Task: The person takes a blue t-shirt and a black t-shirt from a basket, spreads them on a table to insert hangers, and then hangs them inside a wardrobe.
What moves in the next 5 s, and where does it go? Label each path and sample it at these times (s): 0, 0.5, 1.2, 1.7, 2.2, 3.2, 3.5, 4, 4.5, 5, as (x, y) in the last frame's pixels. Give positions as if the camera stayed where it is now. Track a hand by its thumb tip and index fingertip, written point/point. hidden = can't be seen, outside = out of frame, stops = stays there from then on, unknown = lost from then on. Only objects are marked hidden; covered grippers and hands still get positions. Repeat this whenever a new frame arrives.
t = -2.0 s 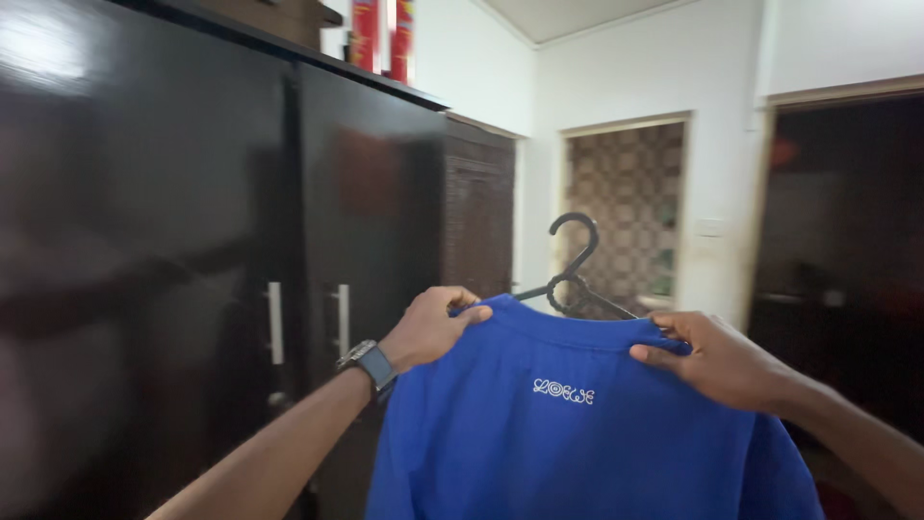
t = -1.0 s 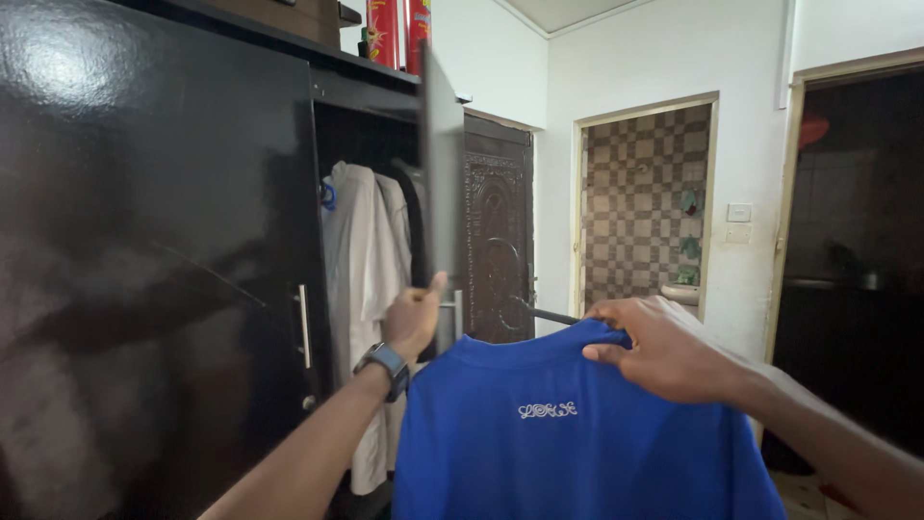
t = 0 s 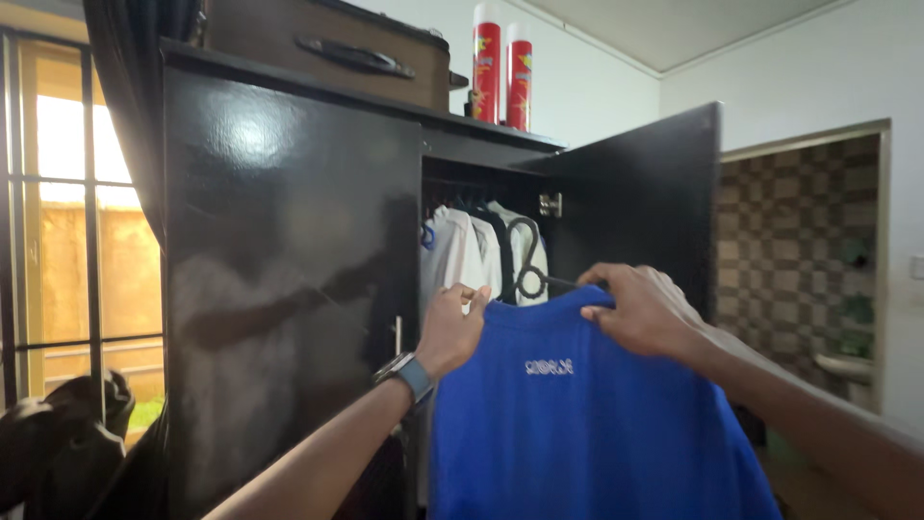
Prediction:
blue t-shirt: (570, 426) (479, 307) (464, 279) (459, 297) (442, 265) (442, 265) hidden hidden hidden hidden
black plastic hanger: (531, 283) (452, 217) hidden hidden hidden hidden hidden hidden hidden hidden
glossy black wardrobe door: (635, 274) (635, 274) (635, 274) (635, 274) (653, 293) (493, 317) (476, 352) outside outside hidden
left hand: (487, 289)/(475, 299) (430, 242)/(425, 251) (420, 246)/(414, 241) (439, 269)/(433, 261) (490, 299)/(485, 291) (432, 351)/(421, 329) (424, 379)/(416, 366) outside unknown
right hand: (583, 311)/(584, 289) (477, 224)/(475, 209) (454, 196)/(455, 187) (452, 220)/(452, 207) (720, 274)/(786, 289) (443, 363)/(462, 346) (433, 397)/(425, 379) outside unknown

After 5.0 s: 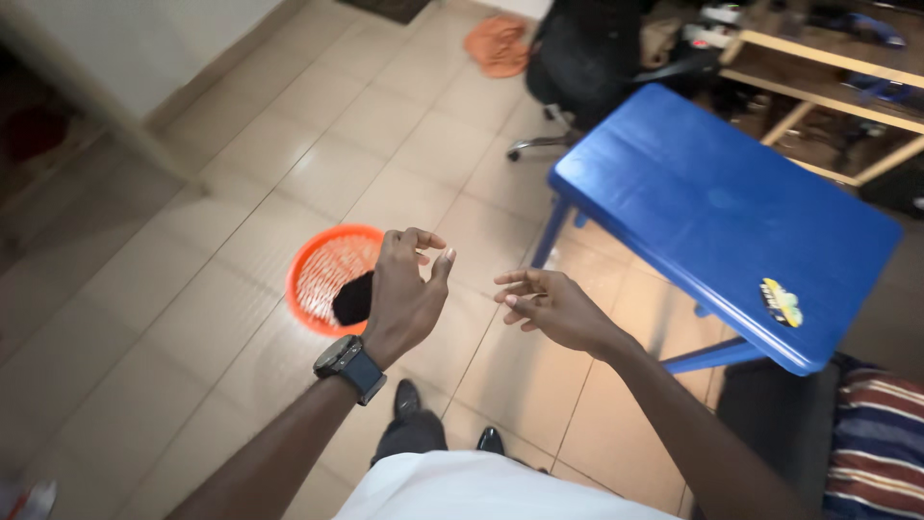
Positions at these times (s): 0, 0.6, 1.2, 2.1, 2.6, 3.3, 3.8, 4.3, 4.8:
black t-shirt: (355, 299) (355, 299) (355, 299) (355, 299) (360, 287) (367, 301) (317, 222) (322, 122) (581, 104)
left hand: (449, 256)/(437, 248) (463, 121)/(459, 118) (430, 221)/(418, 222) (344, 301)/(337, 297) (383, 314)/(381, 309) (393, 311)/(392, 317) (307, 211)/(321, 221) outside (542, 125)/(524, 61)
right hand: (506, 298)/(498, 284) (534, 151)/(532, 149) (473, 163)/(468, 163) (378, 256)/(378, 252) (405, 275)/(396, 256) (409, 287)/(403, 267) (359, 269)/(359, 246) (337, 18)/(369, 23) unknown

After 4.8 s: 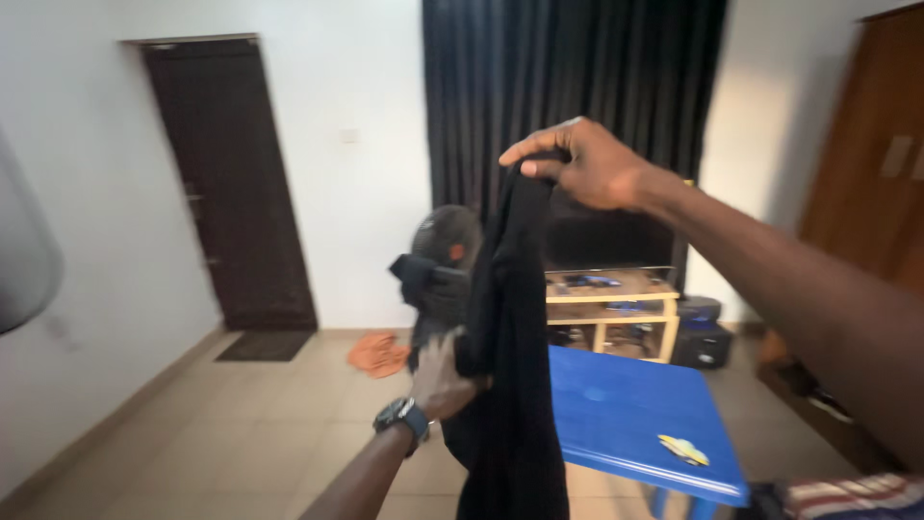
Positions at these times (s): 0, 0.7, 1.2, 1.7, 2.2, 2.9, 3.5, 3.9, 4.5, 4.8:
black t-shirt: (508, 354) (852, 404) (648, 378) (507, 301) (452, 279) (479, 286) (501, 287) (528, 291) (553, 291) (582, 288)
left hand: (483, 377)/(456, 348) (696, 433)/(669, 436) (573, 251)/(565, 246) (529, 238)/(543, 232) (484, 223)/(495, 215) (492, 211)/(504, 217) (515, 196)/(533, 202) (508, 272)/(520, 278) (510, 233)/(498, 235) (517, 206)/(504, 205)
right hand: (519, 172)/(499, 164) outside (855, 332)/(863, 334) (592, 308)/(602, 275) (509, 272)/(520, 259) (519, 238)/(520, 241) (531, 245)/(533, 238) (539, 206)/(538, 220) (671, 219)/(681, 225) (696, 196)/(711, 210)

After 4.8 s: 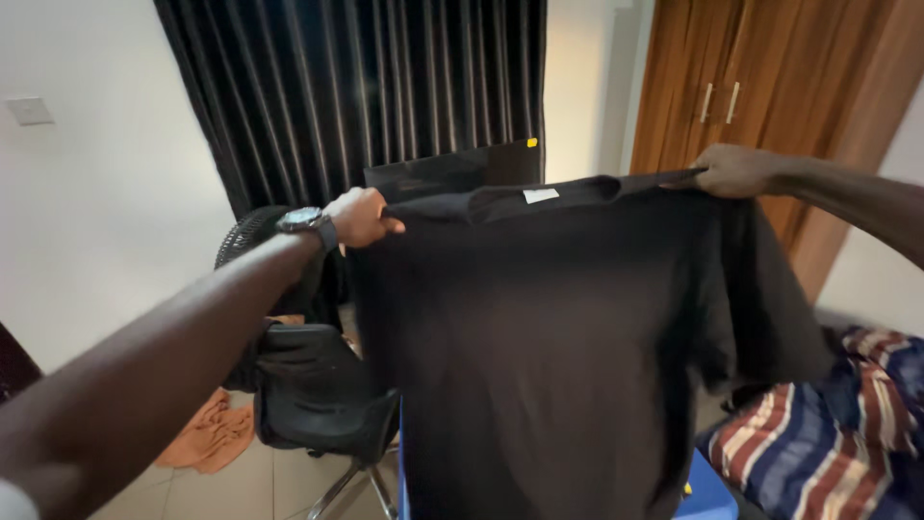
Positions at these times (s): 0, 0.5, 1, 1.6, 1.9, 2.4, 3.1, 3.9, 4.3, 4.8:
black t-shirt: (549, 354) (523, 243) (529, 285) (538, 421) (543, 425) (540, 436) (539, 446) (543, 429) stops
left hand: (404, 231)/(378, 230) (407, 129)/(394, 129) (410, 285)/(415, 285) (428, 493)/(435, 485) outside/(433, 501) (486, 516)/outside outside (372, 504)/outside outside unknown
right hand: (670, 183)/(680, 200) (618, 96)/(639, 98) (628, 264)/(611, 248) (669, 456)/(636, 444) (667, 484)/(640, 463) (677, 472)/(696, 456) (723, 462)/(740, 462) (616, 447)/(606, 425) (548, 475)/(532, 457) outside

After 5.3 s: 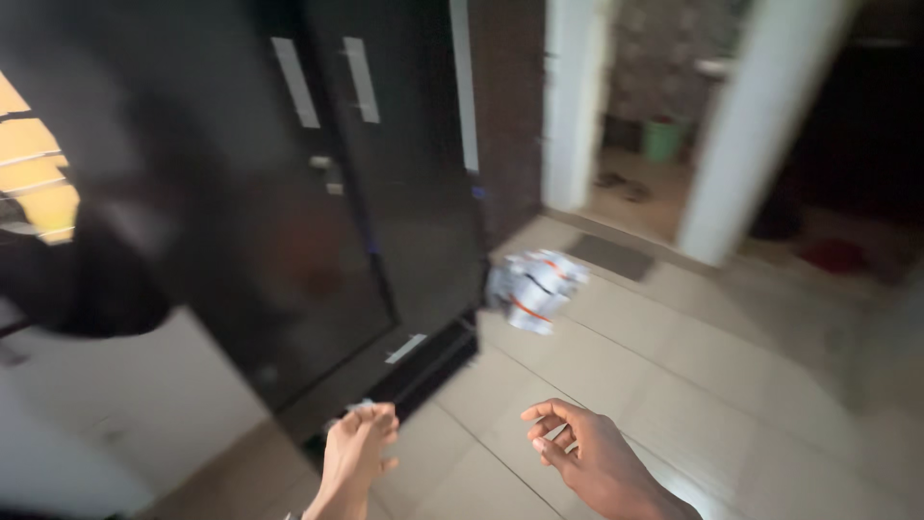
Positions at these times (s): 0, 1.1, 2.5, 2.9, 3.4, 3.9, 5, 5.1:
glossy black wardrobe door: (404, 130) (428, 9) outside outside outside outside outside (444, 3)
blue plastic hanger: hidden hidden outside outside outside outside (399, 69) (382, 69)
left hand: (388, 412)/(395, 416) (376, 67)/(372, 75) outside/(350, 7) outside (294, 12)/(256, 8) (430, 67)/(388, 11) (431, 97)/(382, 61) (420, 99)/(367, 59)
right hand: (543, 447)/(528, 419) (345, 68)/(355, 34) outside outside outside outside (452, 3)/(453, 5) (409, 35)/(418, 14)

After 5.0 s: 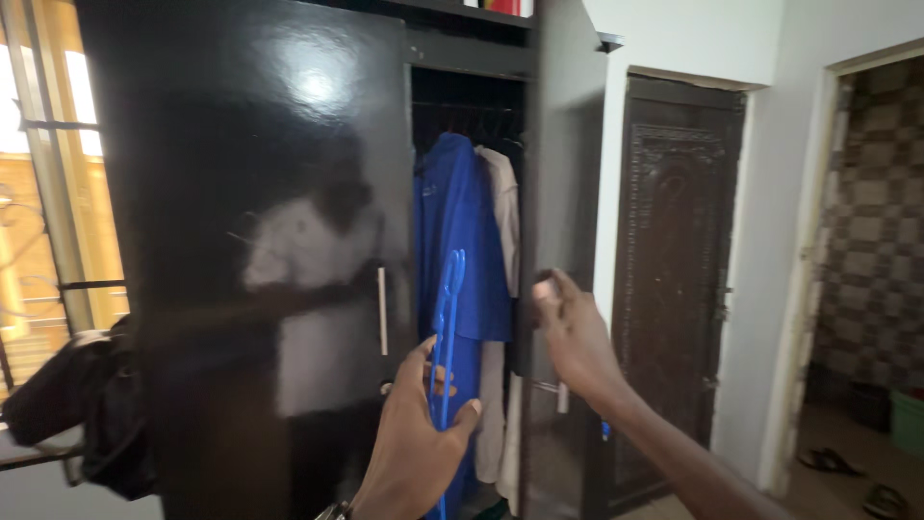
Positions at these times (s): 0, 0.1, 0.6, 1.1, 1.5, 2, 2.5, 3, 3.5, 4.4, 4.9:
glossy black wardrobe door: (563, 282) (540, 278) (515, 275) (478, 301) (478, 301) (478, 301) hidden hidden hidden hidden hidden
blue plastic hanger: (446, 354) (422, 352) (301, 390) (402, 453) outside outside hidden hidden hidden hidden hidden
left hand: (480, 401)/(435, 335) (460, 403)/(413, 333) (346, 443)/(296, 371) (355, 390)/(370, 380) (406, 514)/(425, 519) outside unknown
right hand: (550, 279)/(561, 272) (496, 298)/(520, 272) (418, 295)/(445, 249) (426, 379)/(435, 393) outside outside unknown

